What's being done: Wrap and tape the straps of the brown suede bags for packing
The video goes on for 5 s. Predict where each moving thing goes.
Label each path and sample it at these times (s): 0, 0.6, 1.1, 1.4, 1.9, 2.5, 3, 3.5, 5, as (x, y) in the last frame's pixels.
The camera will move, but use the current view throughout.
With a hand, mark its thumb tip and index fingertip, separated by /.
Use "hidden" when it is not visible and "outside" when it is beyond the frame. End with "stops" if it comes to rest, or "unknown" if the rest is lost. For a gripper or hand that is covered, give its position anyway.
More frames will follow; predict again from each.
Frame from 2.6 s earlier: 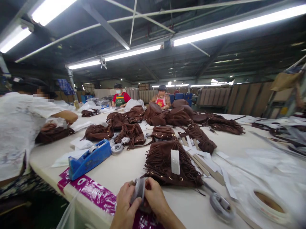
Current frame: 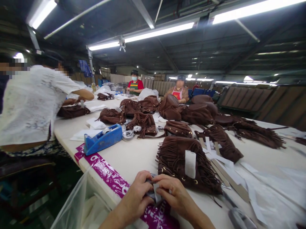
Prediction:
coiled grey strap: (154, 190) (155, 190) (155, 185) (152, 181) (153, 182) (154, 185) (153, 183) (149, 175) (150, 181)
left hand: (149, 200)/(156, 197) (149, 202)/(156, 198) (148, 195)/(154, 184) (148, 193)/(152, 180) (148, 194)/(153, 186) (151, 196)/(155, 189) (151, 194)/(154, 187) (149, 180)/(147, 178) (153, 180)/(150, 183)
right hand: (156, 189)/(153, 196) (157, 186)/(155, 189) (159, 178)/(159, 182) (159, 184)/(157, 188) (163, 176)/(163, 185) (160, 182)/(156, 189) (158, 179)/(157, 186) (180, 201)/(169, 190) (159, 170)/(154, 170)

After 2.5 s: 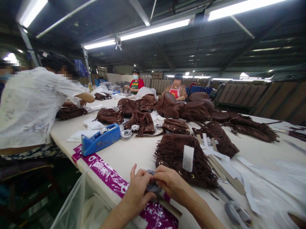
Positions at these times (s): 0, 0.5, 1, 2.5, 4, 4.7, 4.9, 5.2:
coiled grey strap: (153, 183) (151, 181) (147, 173) (148, 179) (148, 190) (146, 189) (146, 188) (146, 185)
left hand: (150, 194)/(153, 186) (149, 192)/(152, 185) (147, 178)/(145, 176) (151, 179)/(148, 181) (150, 194)/(149, 191) (150, 192)/(147, 192) (149, 192)/(146, 191) (149, 187)/(149, 183)
right hand: (158, 179)/(154, 186) (156, 177)/(156, 183) (178, 197)/(167, 187) (156, 168)/(152, 168) (154, 180)/(153, 186) (151, 188)/(147, 185) (149, 187)/(148, 188) (154, 179)/(152, 185)

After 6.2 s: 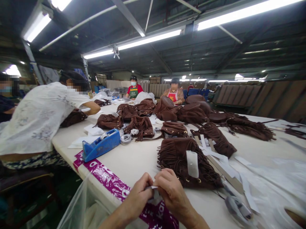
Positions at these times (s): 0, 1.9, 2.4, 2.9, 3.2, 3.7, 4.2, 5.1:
coiled grey strap: (153, 193) hidden hidden (167, 181) (167, 185) (167, 184) (167, 184) (169, 190)

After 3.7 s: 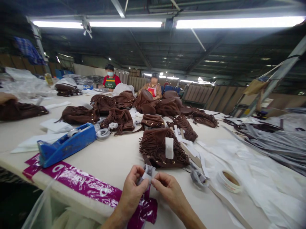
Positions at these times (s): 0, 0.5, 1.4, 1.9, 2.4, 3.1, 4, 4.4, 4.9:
coiled grey strap: (148, 174) (147, 175) (149, 180) (148, 182) (151, 181) (150, 188) (151, 189) (149, 187) (151, 183)
left hand: (149, 179)/(144, 176) (149, 174)/(143, 176) (152, 178)/(147, 181) (152, 185)/(151, 182) (150, 189)/(148, 175) unknown
right hand: (152, 180)/(157, 188) (150, 184)/(152, 190) (151, 185)/(156, 183) (152, 181)/(159, 193) (162, 185)/(161, 197) (163, 190)/(160, 198) (162, 191)/(156, 192) (158, 190)/(152, 190) (145, 189)/(142, 192)

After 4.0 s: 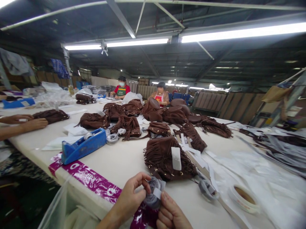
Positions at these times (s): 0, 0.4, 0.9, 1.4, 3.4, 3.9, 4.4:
brown fringed suede bag: (159, 130) (159, 130) (159, 130) (159, 130) (162, 130) (159, 137) (164, 172)
left hand: (145, 194)/(151, 182) (147, 188)/(147, 178) (142, 203)/(149, 186) (147, 185)/(150, 181) (156, 130)/(154, 128) (149, 116)/(150, 119) (149, 173)/(153, 175)
right hand: (164, 194)/(159, 197) (160, 193)/(155, 194) (148, 192)/(146, 195) (150, 208)/(149, 201) unknown

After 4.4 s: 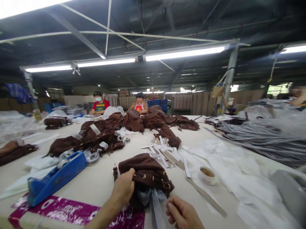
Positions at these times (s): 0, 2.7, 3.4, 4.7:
brown fringed suede bag: (145, 177) (147, 161) stops
white tissue paper strip: hidden (203, 189) (206, 186) (233, 182)
right hand: (167, 204)/(167, 214) (210, 195)/(202, 190) (214, 193)/(211, 196) (237, 177)/(239, 185)

